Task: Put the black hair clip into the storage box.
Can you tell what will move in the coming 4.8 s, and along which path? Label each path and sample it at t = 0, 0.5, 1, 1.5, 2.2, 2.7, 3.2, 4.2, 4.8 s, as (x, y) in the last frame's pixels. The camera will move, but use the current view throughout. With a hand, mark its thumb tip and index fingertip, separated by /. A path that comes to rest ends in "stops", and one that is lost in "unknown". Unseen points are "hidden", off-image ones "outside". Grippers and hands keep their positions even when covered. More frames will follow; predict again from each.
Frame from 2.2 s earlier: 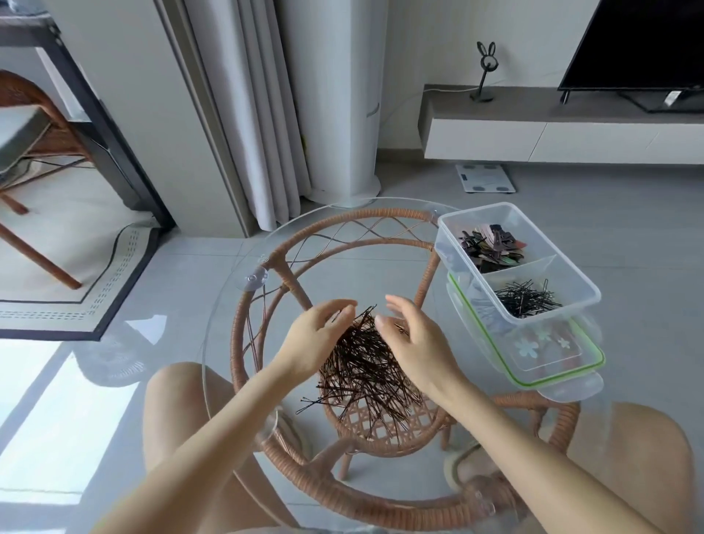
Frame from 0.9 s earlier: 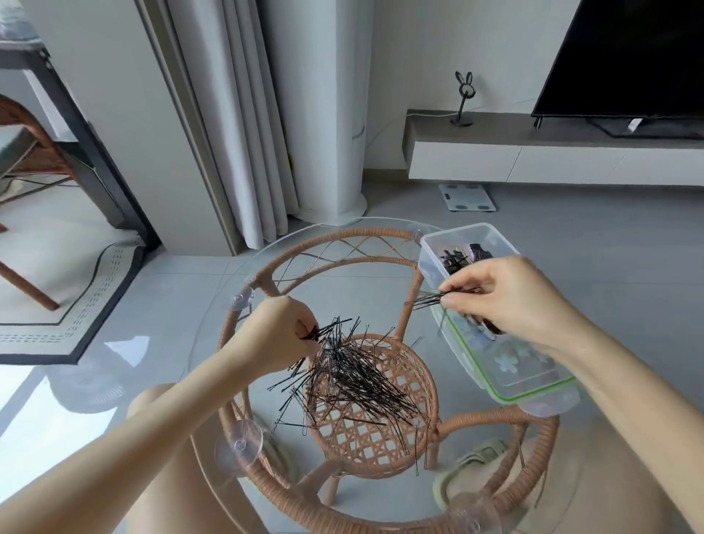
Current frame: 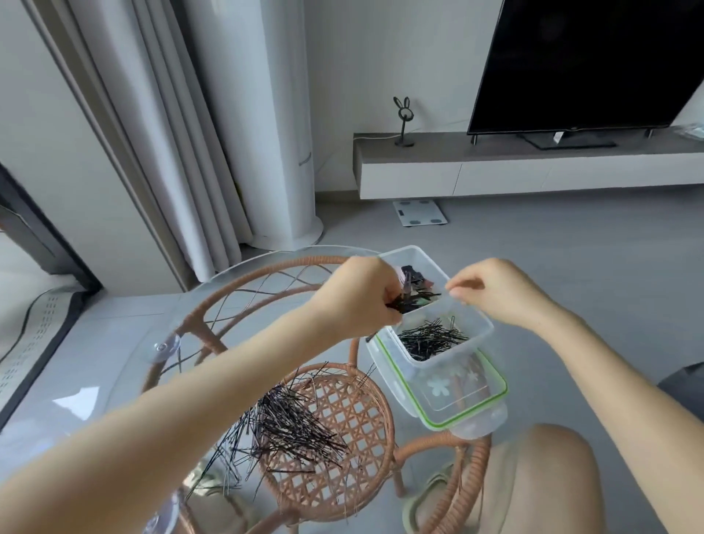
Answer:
bunch of black hairpins: (284, 424) (284, 424) (284, 424) (284, 424) (270, 428) (264, 419) (274, 415) (294, 423) (294, 423)
left hand: (392, 307)/(384, 309) (445, 332)/(429, 329) (307, 343)/(318, 332) (246, 407)/(246, 377) (259, 368)/(263, 353) (236, 444)/(265, 371) (258, 408)/(256, 382) (231, 379)/(242, 375) (335, 327)/(341, 323)
right hand: (451, 291)/(444, 291) (484, 293)/(475, 301) (370, 417)/(354, 371) (328, 425)/(334, 388) (274, 374)/(278, 350) (256, 460)/(287, 381) (292, 396)/(293, 382) (453, 322)/(447, 320) (444, 289)/(441, 298)

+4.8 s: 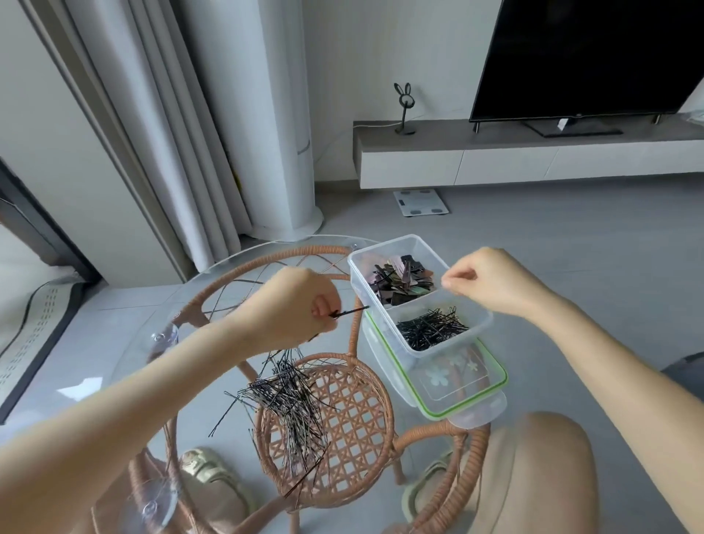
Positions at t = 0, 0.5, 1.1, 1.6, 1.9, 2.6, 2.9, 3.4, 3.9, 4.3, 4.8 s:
bunch of black hairpins: (288, 405) (288, 405) (288, 405) (285, 423) (292, 423) (275, 419) (278, 422) (284, 429) (278, 426) (299, 436) (299, 436)
left hand: (332, 317)/(338, 313) (452, 317)/(427, 318) (275, 326)/(283, 323) (261, 364)/(293, 377) (280, 396)/(270, 361) (282, 445)/(275, 374) (279, 422)/(277, 382) (265, 417)/(258, 412) (267, 382)/(267, 383) (302, 321)/(302, 324) (427, 287)/(427, 291)
right hand: (443, 279)/(441, 288) (481, 286)/(471, 291) (324, 352)/(323, 329) (293, 372)/(287, 350) (301, 492)/(304, 360) (294, 414)/(291, 394) (299, 391)/(299, 375) (389, 320)/(384, 305) (412, 333)/(406, 321) (433, 297)/(429, 296) (470, 299)/(463, 297)

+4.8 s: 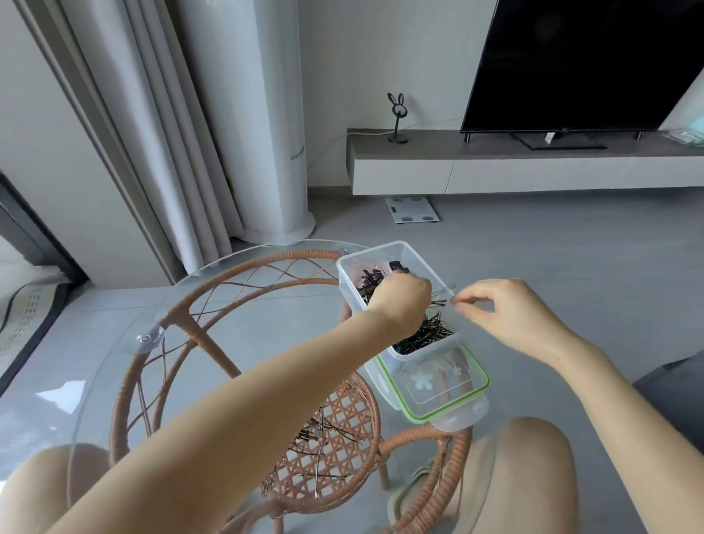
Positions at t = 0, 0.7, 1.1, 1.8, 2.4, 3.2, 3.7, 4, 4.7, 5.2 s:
bunch of black hairpins: (309, 434) (309, 434) (309, 434) (236, 422) (241, 421) (264, 409) (285, 413) (287, 408) (263, 414) (248, 413)
left hand: (413, 292)/(413, 297) (343, 292)/(336, 303) (222, 403)/(228, 360) (226, 368)/(232, 358) (217, 458)/(217, 477) (269, 379)/(277, 351) (291, 388)/(295, 376) (287, 382)/(295, 369) (260, 357)/(258, 354) (258, 343)/(257, 339)
right hand: (454, 305)/(447, 302) (389, 331)/(377, 328) (288, 495)/(311, 375) (276, 401)/(309, 350) (276, 420)/(300, 390) (322, 393)/(321, 395) (431, 314)/(433, 314) (407, 331)/(405, 323) (263, 458)/(312, 369) (287, 397)/(275, 390)

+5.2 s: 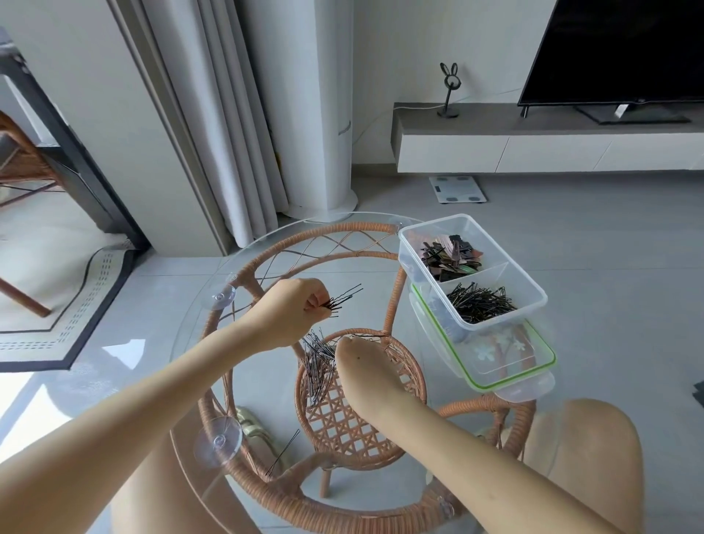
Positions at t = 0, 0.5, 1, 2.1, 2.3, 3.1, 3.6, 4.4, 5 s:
bunch of black hairpins: (320, 367) (343, 376) (343, 376) (343, 376) (343, 376) (355, 386) (349, 379) (358, 377) (362, 381)
left hand: (328, 304)/(326, 301) (332, 290)/(332, 292) (455, 262)/(451, 270) (392, 297)/(386, 294) (332, 400)/(335, 330) (336, 322)/(363, 335) (347, 363)/(307, 378) (359, 378)/(355, 368) (364, 388)/(352, 369)
right hand: (352, 357)/(340, 350) (362, 332)/(362, 329) (489, 288)/(496, 290) (431, 334)/(416, 331) (391, 340)/(386, 322) (382, 341)/(371, 336) (389, 356)/(337, 318) (369, 374)/(369, 371) (409, 320)/(412, 327)

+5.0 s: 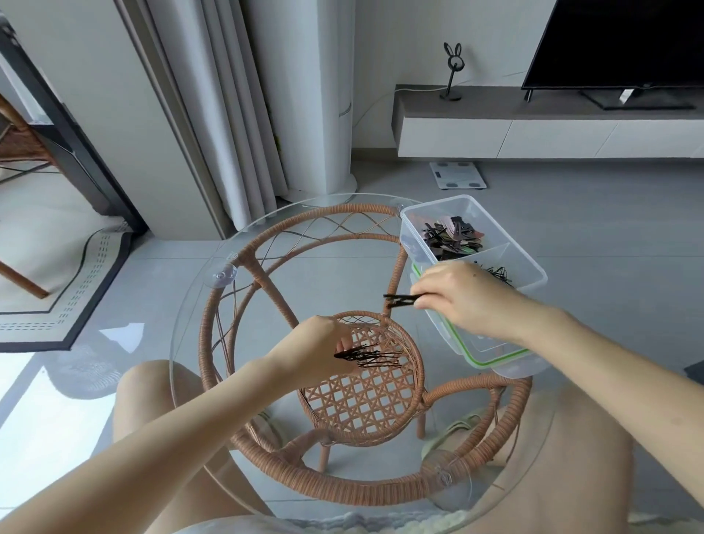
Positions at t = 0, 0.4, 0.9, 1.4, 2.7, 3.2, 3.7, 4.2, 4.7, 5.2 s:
bunch of black hairpins: (364, 357) (372, 358) (376, 298) (505, 272) (338, 369) (350, 364) (360, 358) (378, 356) (359, 323) (351, 289)
left hand: (365, 364)/(354, 346) (363, 351)/(351, 344) (386, 296)/(378, 293) (508, 261)/(497, 255) (329, 405)/(333, 351) (340, 363)/(333, 363) (365, 359)/(370, 330) (350, 343)/(361, 340) (353, 324)/(350, 328) (343, 291)/(341, 300)
right hand: (411, 298)/(414, 304) (490, 266)/(486, 265) (500, 244)/(490, 247) (539, 239)/(529, 246) (367, 354)/(370, 346) (394, 338)/(404, 345) (401, 340)/(409, 344) (416, 324)/(427, 333) (477, 269)/(477, 266) (373, 382)/(396, 364)

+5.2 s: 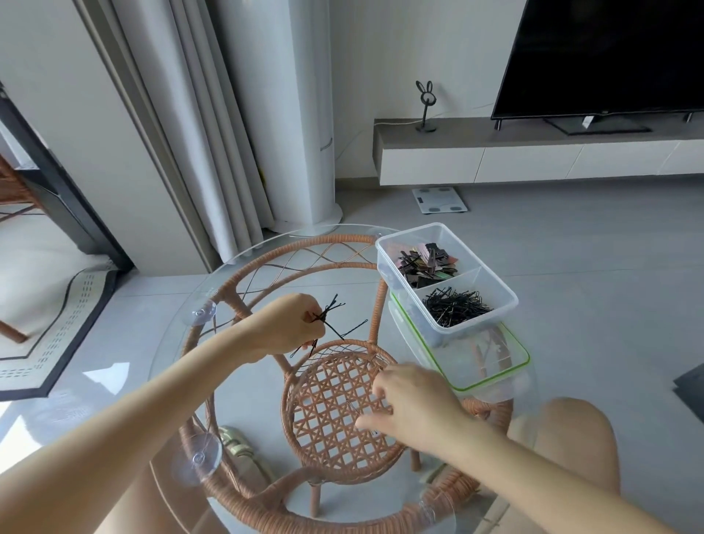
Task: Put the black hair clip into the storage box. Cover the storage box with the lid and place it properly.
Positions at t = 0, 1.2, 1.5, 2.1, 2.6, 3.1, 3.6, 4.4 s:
clear plastic storage box: (443, 283) (443, 283) (443, 283) (443, 283) (429, 270) (320, 349) stops
clear lid with green rim: (461, 341) (461, 341) (461, 341) (461, 341) (461, 341) (461, 341) (458, 310) (326, 320)
bunch of black hairpins: (327, 320) (369, 274) (460, 266) (363, 351) stops
left hand: (318, 324)/(317, 333) (362, 277)/(361, 292) (453, 274)/(446, 282) (439, 252)/(434, 264) (356, 225)/(355, 215) (268, 283)/(270, 297) (271, 278)/(266, 303) (254, 298)/(237, 291)
right hand: (350, 415)/(375, 395) (458, 296)/(447, 286) (486, 281)/(470, 276) (499, 287)/(530, 271) (491, 290)/(491, 275) (386, 303)/(384, 284) (464, 390)/(453, 370) (371, 253)/(362, 258)

